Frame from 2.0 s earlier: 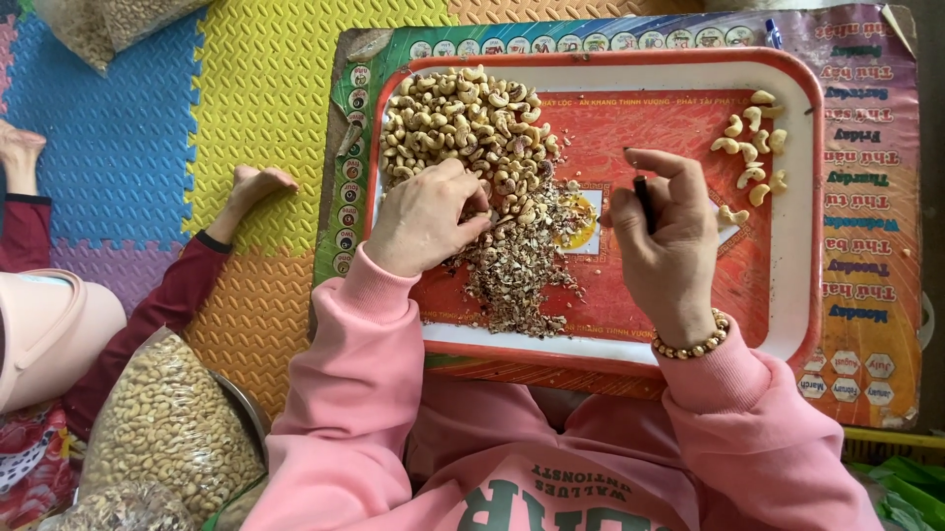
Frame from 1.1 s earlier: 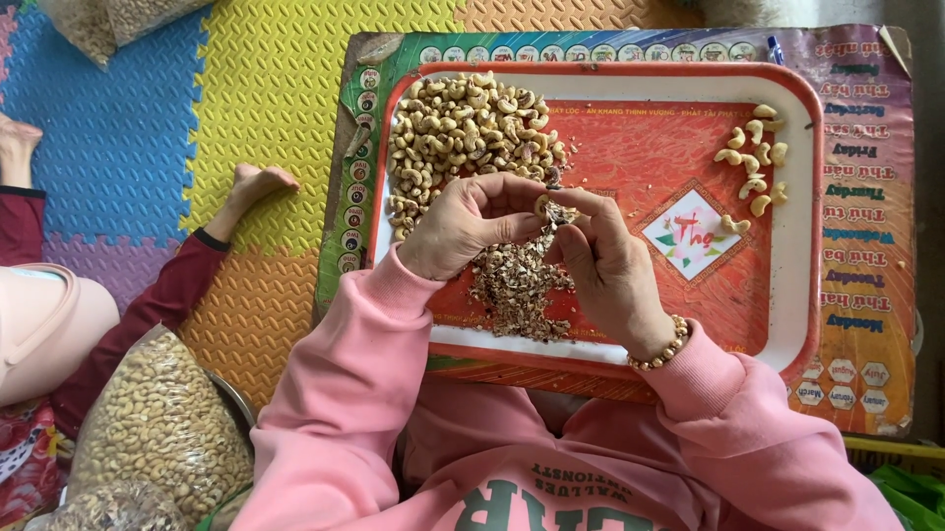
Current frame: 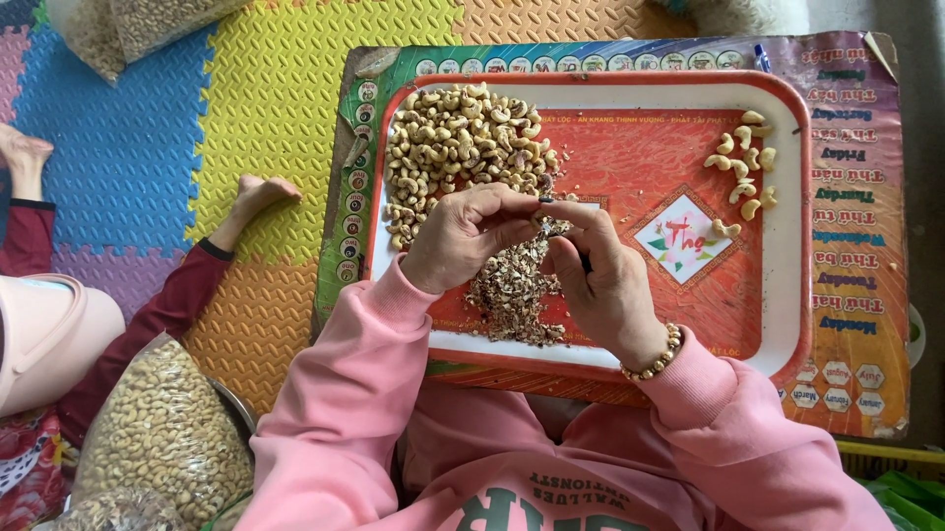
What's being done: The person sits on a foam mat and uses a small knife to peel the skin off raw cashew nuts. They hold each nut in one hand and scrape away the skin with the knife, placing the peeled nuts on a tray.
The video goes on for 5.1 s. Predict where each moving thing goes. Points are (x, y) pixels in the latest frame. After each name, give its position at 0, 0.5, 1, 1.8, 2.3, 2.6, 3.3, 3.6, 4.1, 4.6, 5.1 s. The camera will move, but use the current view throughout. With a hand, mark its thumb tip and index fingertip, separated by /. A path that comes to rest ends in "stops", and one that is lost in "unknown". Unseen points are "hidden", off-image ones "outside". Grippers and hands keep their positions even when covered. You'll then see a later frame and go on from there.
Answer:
small black-handled knife: (577, 248) (574, 248) (551, 227) (580, 250) (556, 230) (579, 245) (592, 235) (740, 190) (678, 190) (603, 210) (596, 209)
cashew nut: (539, 215) (537, 215) (540, 220) (538, 215) (541, 220) (540, 218) (555, 230) hidden hidden hidden hidden
left hand: (538, 229)/(546, 207) (536, 226)/(544, 205) (539, 227)/(547, 210) (541, 226)/(551, 204) (535, 224)/(550, 212) (535, 223)/(551, 206) (548, 229)/(552, 233) (503, 186)/(500, 190) (527, 214)/(519, 199) (494, 202)/(494, 204) (482, 167)/(503, 160)
right hand: (557, 238)/(548, 203) (556, 242)/(547, 206) (556, 236)/(544, 205) (559, 240)/(557, 200) (567, 236)/(555, 206) (562, 239)/(552, 202) (560, 233)/(564, 224) (723, 194)/(741, 189) (651, 195)/(669, 178) (581, 214)/(588, 190) (578, 217)/(583, 191)

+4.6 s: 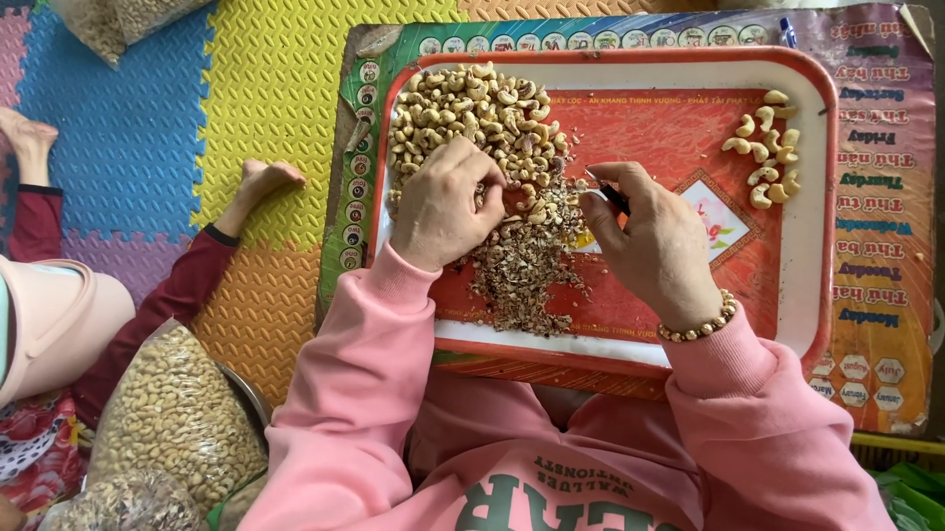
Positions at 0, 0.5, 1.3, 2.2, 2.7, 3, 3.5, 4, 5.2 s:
small black-handled knife: (610, 193) (603, 193) (599, 197) (564, 202) (564, 201) (564, 197) (557, 196) stops
left hand: (496, 186)/(496, 187) (483, 148)/(506, 141) (485, 181)/(482, 171) (533, 181)/(537, 163) (531, 187)/(533, 173) (535, 190)/(537, 168) (535, 193)/(536, 178) stops
right hand: (587, 198)/(594, 172) (583, 201)/(589, 174) (578, 205)/(584, 178) (557, 211)/(546, 168) (563, 207)/(551, 167) (565, 206)/(551, 163) (562, 212)/(552, 162) (563, 214)/(552, 169) (568, 204)/(549, 169)

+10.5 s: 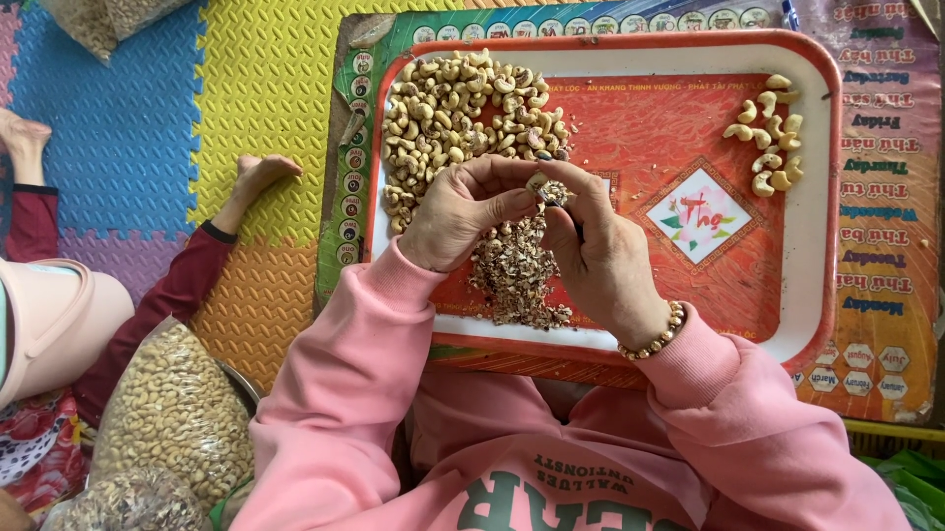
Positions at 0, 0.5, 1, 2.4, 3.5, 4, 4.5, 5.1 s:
small black-handled knife: (573, 220) (548, 199) (575, 220) (545, 198) (561, 203) (549, 198) stops
left hand: (536, 193)/(540, 167) (539, 197)/(539, 172) (536, 187)/(542, 168) (538, 195)/(544, 178) (533, 191)/(542, 174) (543, 195)/(546, 179) (546, 195)/(556, 184) (536, 191)/(546, 181)

